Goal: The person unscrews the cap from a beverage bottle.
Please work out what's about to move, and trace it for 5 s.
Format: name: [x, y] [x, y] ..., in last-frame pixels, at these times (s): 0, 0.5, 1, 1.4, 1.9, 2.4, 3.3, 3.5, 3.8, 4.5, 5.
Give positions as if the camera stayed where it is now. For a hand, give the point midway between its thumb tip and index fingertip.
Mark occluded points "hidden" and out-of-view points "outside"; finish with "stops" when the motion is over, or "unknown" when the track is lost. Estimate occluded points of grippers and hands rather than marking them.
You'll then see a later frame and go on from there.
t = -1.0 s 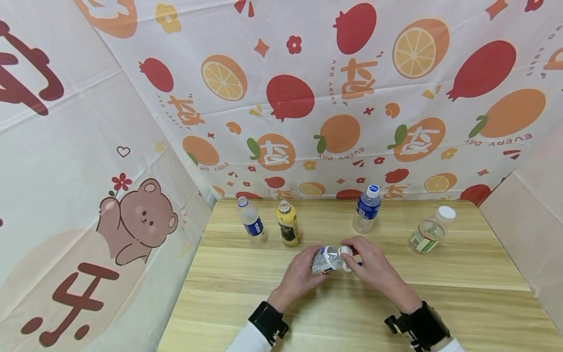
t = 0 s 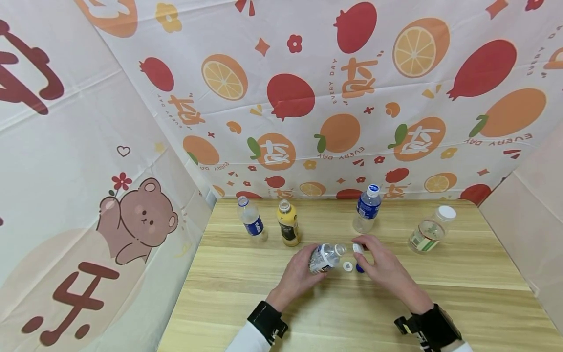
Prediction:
clear bottle with white label: [323, 259] [320, 258] [320, 258] [322, 258] [322, 257] [322, 256] [331, 232] [329, 227] [329, 223] [328, 225] [329, 228]
white bottle cap: [358, 248] [374, 254] [376, 262] [374, 267] stops
right hand: [354, 251] [371, 258] [373, 265] [372, 270] [373, 271] [374, 271] [378, 267] [378, 266] [378, 265] [378, 265] [378, 259]

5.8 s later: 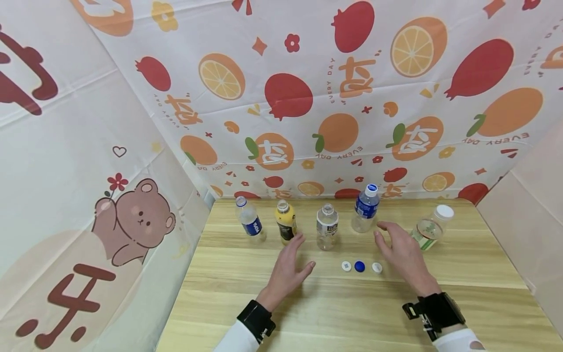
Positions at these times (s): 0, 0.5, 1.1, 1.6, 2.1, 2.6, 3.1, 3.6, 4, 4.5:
wide bottle with blue label: [366, 209] [366, 209] [366, 209] [365, 209] [365, 209] [370, 210] [378, 214] [385, 218] [381, 228] [370, 236]
white cap with blue logo top: [372, 189] [372, 189] [372, 189] [372, 190] [372, 189] [379, 192] [392, 196] [404, 202] [403, 213] [391, 222]
left hand: [307, 254] [290, 261] [275, 261] [272, 259] [273, 259] [275, 259] [279, 258] [283, 258] [291, 258] [307, 261]
right hand: [379, 231] [381, 206] [379, 198] [371, 198] [370, 199] [376, 202] [388, 206] [395, 213] [393, 224] [381, 233]

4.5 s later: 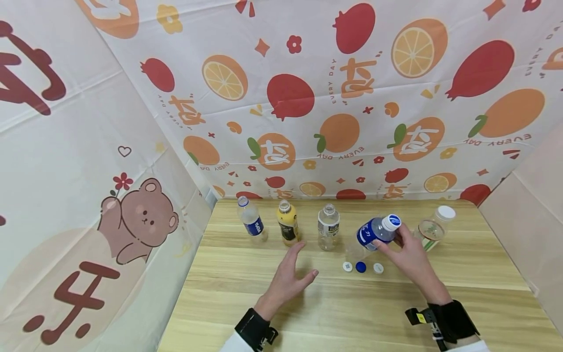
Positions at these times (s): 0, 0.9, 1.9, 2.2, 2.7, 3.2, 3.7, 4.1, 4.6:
wide bottle with blue label: [371, 236] [348, 245] [335, 254] [333, 255] [332, 259] [331, 263] [332, 265] stops
white cap with blue logo top: [392, 222] [366, 232] [352, 240] [351, 241] [352, 244] [354, 248] [355, 248] [353, 249] [350, 250]
left hand: [309, 261] [340, 253] [340, 256] [336, 258] [333, 261] [333, 266] [332, 268] stops
right hand: [382, 233] [353, 241] [343, 249] [347, 247] [352, 242] [348, 250] [347, 252] stops

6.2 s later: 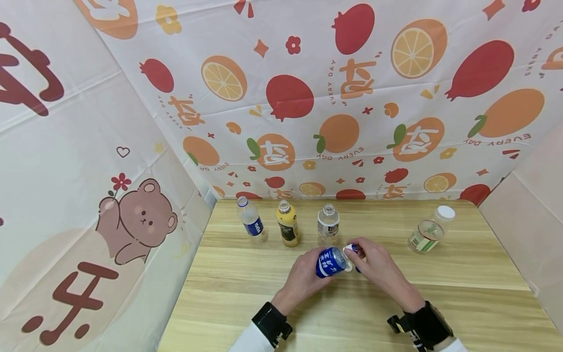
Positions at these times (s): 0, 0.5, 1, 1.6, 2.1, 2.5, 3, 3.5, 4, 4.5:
white cap with blue logo top: [352, 249] [350, 248] [351, 250] [352, 251] [350, 251] [350, 251] [350, 248] [350, 249] [351, 247] [365, 244]
right hand: [346, 251] [346, 251] [344, 250] [346, 253] [346, 254] [346, 254] [347, 248] [346, 251] [348, 251] [362, 248]

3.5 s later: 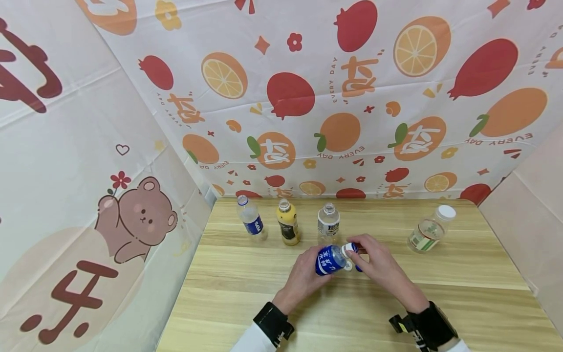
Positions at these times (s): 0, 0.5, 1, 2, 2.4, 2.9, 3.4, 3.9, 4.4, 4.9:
white cap with blue logo top: [351, 248] [352, 247] [366, 244] [391, 261] [393, 266] stops
left hand: [327, 265] [328, 264] [326, 263] [324, 263] [323, 264] [324, 263] [325, 263] [333, 264] [338, 266] [339, 266]
right hand: [347, 251] [349, 250] [362, 247] [391, 265] [392, 270] [391, 271] [386, 265] [369, 255] [348, 257] [341, 258]

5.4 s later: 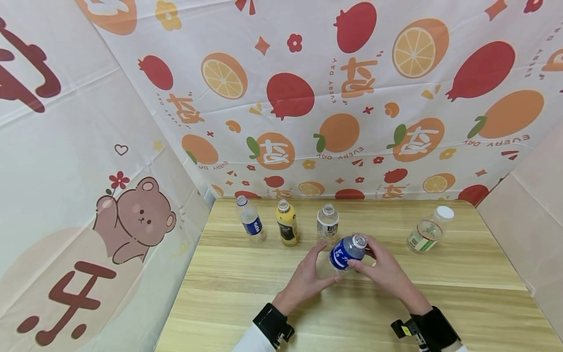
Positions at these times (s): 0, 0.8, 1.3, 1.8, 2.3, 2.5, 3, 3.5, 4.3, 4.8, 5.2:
wide bottle with blue label: [344, 254] [366, 227] stops
left hand: [331, 264] [306, 266] [304, 267] [302, 266] [302, 266] [303, 266] [301, 264] stops
right hand: [351, 251] [375, 219] [370, 214] [368, 214] [368, 215] [370, 215] [390, 213] [426, 212] [451, 211] [446, 213] [445, 218]

